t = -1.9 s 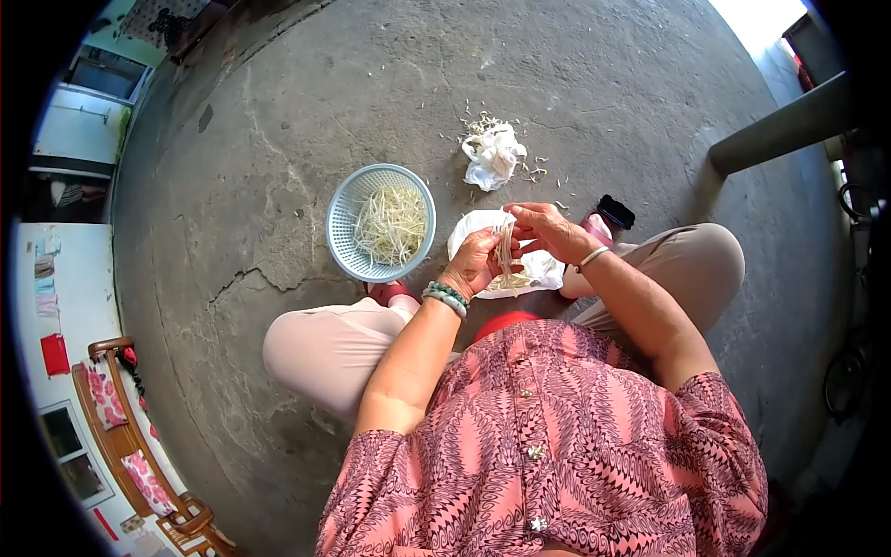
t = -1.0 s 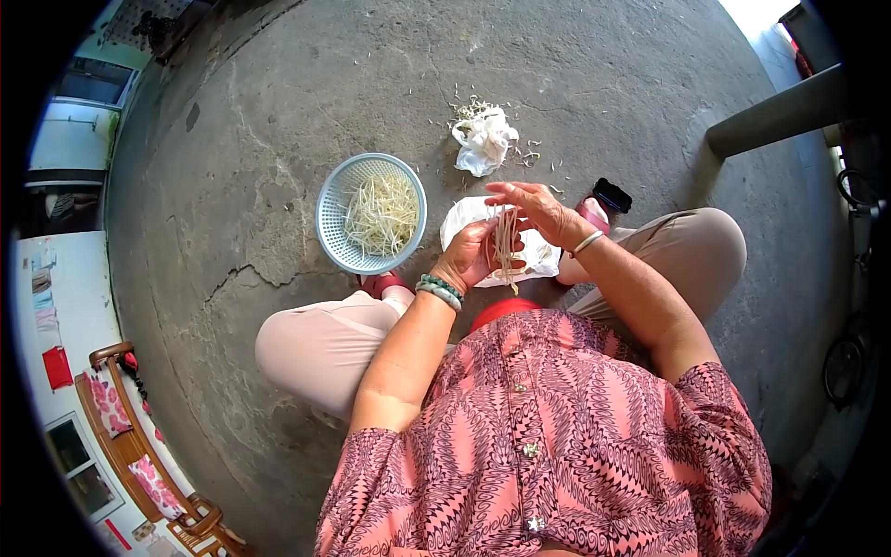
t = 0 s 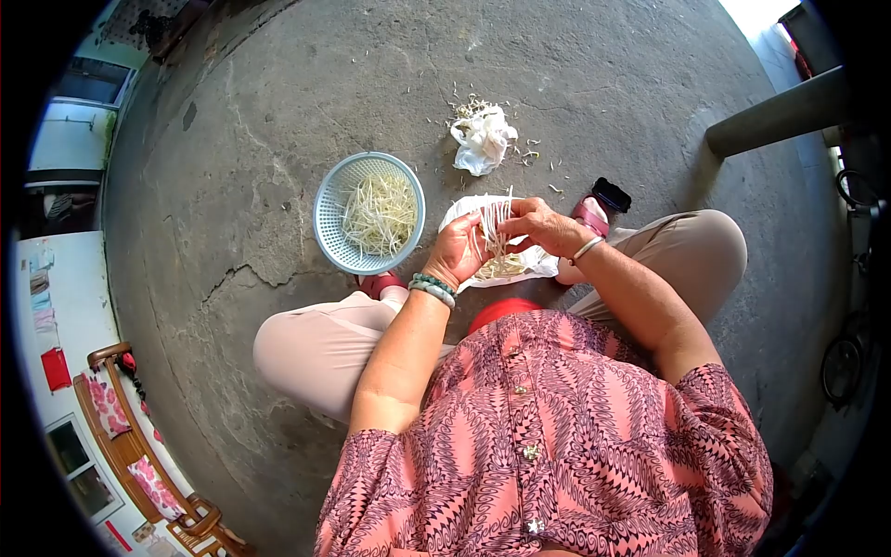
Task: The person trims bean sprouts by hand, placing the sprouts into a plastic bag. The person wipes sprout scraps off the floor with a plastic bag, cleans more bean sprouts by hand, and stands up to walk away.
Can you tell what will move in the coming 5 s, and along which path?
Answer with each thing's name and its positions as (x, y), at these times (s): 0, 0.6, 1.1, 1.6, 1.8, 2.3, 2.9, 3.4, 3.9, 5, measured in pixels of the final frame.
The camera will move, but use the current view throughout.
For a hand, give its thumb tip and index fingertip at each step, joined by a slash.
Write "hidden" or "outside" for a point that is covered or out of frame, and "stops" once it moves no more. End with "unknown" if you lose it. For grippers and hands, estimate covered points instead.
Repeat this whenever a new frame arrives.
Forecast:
bunch of bean sprouts: (493, 227) (497, 238) (490, 239) (490, 236) (485, 232) (481, 228) (479, 241) (483, 240) (491, 234) (490, 234)
left hand: (478, 211)/(502, 205) (487, 217)/(507, 215) (498, 227)/(502, 230) (484, 220)/(496, 218) (475, 215)/(494, 211) (466, 212)/(492, 207) (478, 216)/(497, 214) (479, 217)/(500, 215) (479, 213)/(495, 212) (488, 219)/(496, 211)
right hand: (503, 225)/(493, 225) (512, 206)/(510, 204) (509, 216)/(508, 213) (547, 173)/(550, 174) (543, 205)/(540, 197) (518, 205)/(520, 201) (487, 240)/(487, 236) (491, 232)/(496, 230) (499, 226)/(501, 225) (505, 206)/(503, 209)

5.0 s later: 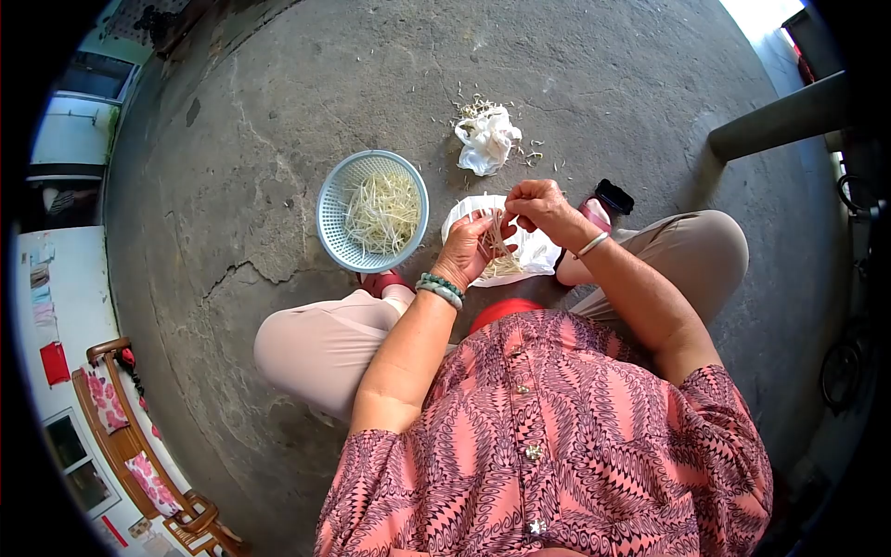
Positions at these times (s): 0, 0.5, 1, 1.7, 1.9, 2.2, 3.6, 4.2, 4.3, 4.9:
bunch of bean sprouts: (494, 233) (491, 235) (489, 225) (481, 212) stops
left hand: (493, 218)/(500, 210) (493, 222)/(496, 213) (484, 225)/(494, 205) (470, 206)/(481, 193) (463, 204)/(476, 192) (466, 201)/(485, 192) (469, 206)/(486, 197) (464, 206)/(481, 194) stops
right hand: (509, 205)/(507, 208) (536, 191)/(528, 175) (539, 201)/(543, 200) (526, 224)/(521, 228) (524, 221)/(520, 224) (505, 210)/(505, 219) (492, 235)/(495, 230) (503, 213)/(502, 215) (503, 212)/(504, 216) (520, 196)/(517, 198)

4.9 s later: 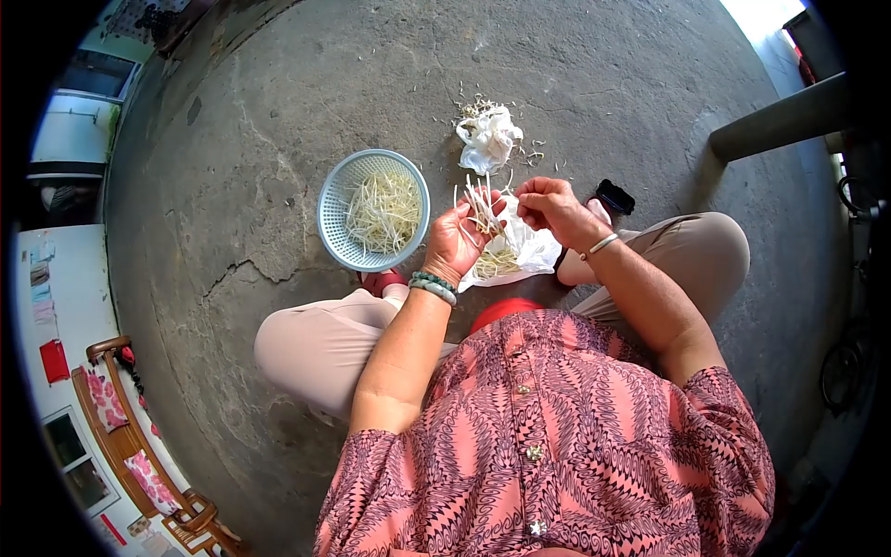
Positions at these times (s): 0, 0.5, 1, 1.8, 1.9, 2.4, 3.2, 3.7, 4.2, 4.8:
bunch of bean sprouts: (483, 207) (485, 214) (489, 208) (491, 231) (492, 231) (486, 219) (466, 209) (449, 200) (410, 204) (347, 218)
left hand: (464, 201)/(482, 188) (468, 202)/(488, 193) (481, 209)/(497, 202) (496, 216)/(501, 210) (490, 216)/(499, 209) (468, 213)/(493, 194) (448, 207)/(471, 183) (429, 201)/(449, 178) (395, 204)/(406, 181) (343, 212)/(362, 198)
right hand: (522, 195)/(519, 197) (500, 217)/(498, 213) (485, 231)/(491, 221) (517, 207)/(515, 195) (538, 185)/(530, 167) (540, 204)/(540, 200) (527, 225)/(522, 225) (520, 238)/(513, 236) (514, 237)/(511, 236) (512, 239)/(511, 237)

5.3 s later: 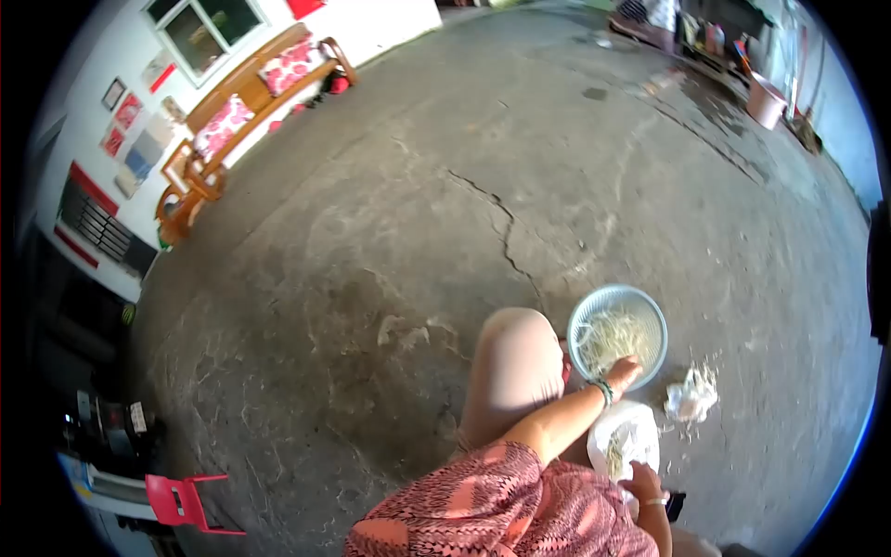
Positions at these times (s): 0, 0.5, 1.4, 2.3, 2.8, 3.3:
black phone: (675, 505) (675, 505) (675, 505) (691, 536) (688, 525) (688, 525)
left hand: (640, 368)/(636, 369) (620, 410)/(615, 410) (657, 418)/(652, 406) (706, 410)/(703, 410) (685, 381)/(681, 380) (680, 434)/(671, 439)
right hand: (619, 483)/(632, 462) (651, 475)/(650, 475) (682, 537)/(683, 535) (687, 533)/(685, 530) (734, 518)/(745, 497) (726, 519)/(728, 505)

